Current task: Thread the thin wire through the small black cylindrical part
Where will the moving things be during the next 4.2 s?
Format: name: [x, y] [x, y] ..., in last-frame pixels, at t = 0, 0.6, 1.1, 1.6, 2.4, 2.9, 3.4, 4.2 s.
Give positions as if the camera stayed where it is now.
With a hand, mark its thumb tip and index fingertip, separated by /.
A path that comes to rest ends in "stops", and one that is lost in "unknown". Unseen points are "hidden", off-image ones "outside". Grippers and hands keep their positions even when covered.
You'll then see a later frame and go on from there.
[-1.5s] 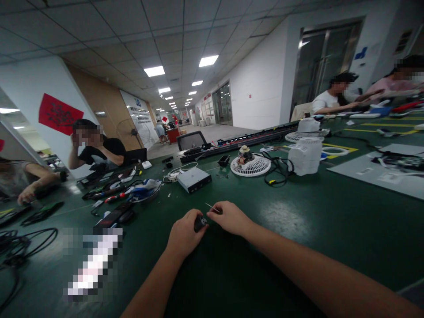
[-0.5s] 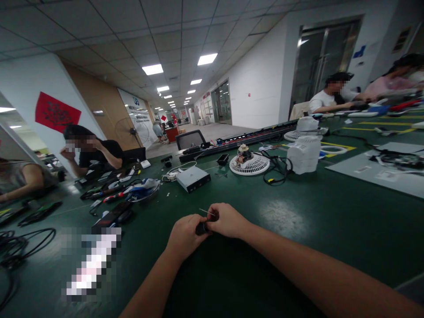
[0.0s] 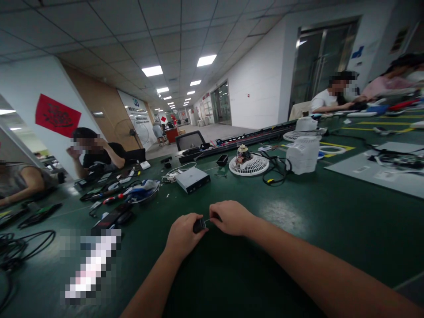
thin metal pick with black handle: [213, 218] [213, 220] [212, 220] [211, 209] [209, 208] [213, 221] [214, 215] [215, 217]
right hand: [213, 219]/[213, 218] [213, 222]/[213, 222] [209, 229]/[206, 223] [209, 220]/[208, 216] [210, 212]/[208, 210] [213, 224]/[210, 223] [215, 217]/[212, 219] [215, 219]/[214, 220]

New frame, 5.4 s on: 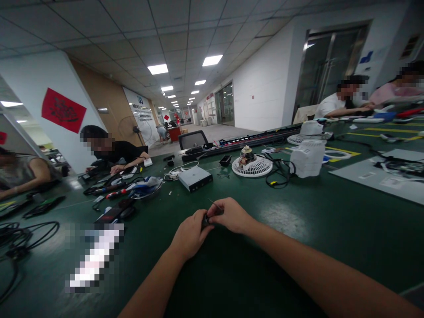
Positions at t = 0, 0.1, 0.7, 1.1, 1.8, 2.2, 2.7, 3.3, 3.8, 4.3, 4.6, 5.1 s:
small black cylindrical part: [205, 221] [207, 222] [207, 224] [210, 227] [199, 229] [197, 227] [200, 228] [201, 230] [198, 228] [196, 227] [199, 230] [197, 228]
thin metal pick with black handle: [217, 208] [215, 207] [215, 210] [215, 221] [218, 214] [215, 221] [214, 221] [212, 223] [215, 222] [212, 224] [209, 221] [211, 216]
left hand: [211, 228]/[209, 218] [211, 228]/[210, 218] [209, 230]/[210, 223] [211, 233]/[212, 225] [201, 230]/[203, 219] [203, 229]/[203, 215] [205, 232]/[205, 219] [203, 233]/[205, 224] [200, 232]/[203, 222] [199, 230]/[201, 220] [203, 234]/[205, 224] [203, 232]/[203, 220]
right hand: [210, 222]/[208, 217] [212, 220]/[210, 216] [213, 223]/[211, 220] [213, 224]/[212, 222] [221, 213]/[214, 216] [218, 220]/[214, 223] [217, 221]/[215, 225] [214, 225]/[211, 228] [221, 223]/[216, 223] [211, 225]/[211, 224] [207, 222]/[206, 225] [206, 222]/[201, 223]

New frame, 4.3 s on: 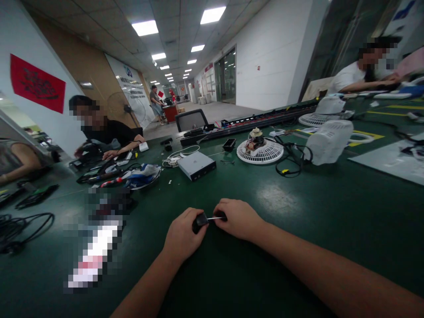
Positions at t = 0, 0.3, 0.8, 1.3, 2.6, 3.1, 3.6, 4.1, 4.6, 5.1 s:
thin metal pick with black handle: [217, 217] [214, 215] [217, 211] [220, 210] [217, 219] [215, 222] [217, 218] [215, 216] [217, 216] [214, 228]
left hand: [203, 224]/[205, 214] [208, 229]/[210, 218] [208, 227]/[207, 213] [212, 231]/[210, 218] [204, 225]/[207, 216] [204, 226]/[207, 216] [205, 227]/[209, 218] [205, 225]/[209, 217] [204, 225]/[207, 215] [199, 222]/[200, 211]
right hand: [216, 218]/[216, 217] [212, 217]/[211, 219] [212, 217]/[206, 219] [210, 223]/[212, 222] [220, 220]/[221, 224] [219, 222]/[219, 225] [218, 221]/[216, 222] [218, 218]/[217, 219] [220, 216]/[224, 219] [213, 236]/[213, 229]

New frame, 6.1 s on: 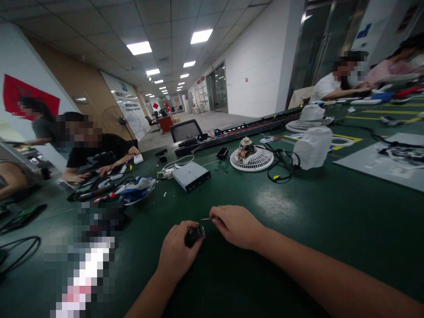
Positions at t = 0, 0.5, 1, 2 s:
thin metal pick with black handle: [210, 218] [212, 232] [212, 227] [212, 219]
right hand: [215, 221]/[212, 221] [214, 234]/[212, 234] [216, 231]/[215, 232] [212, 231]/[215, 225]

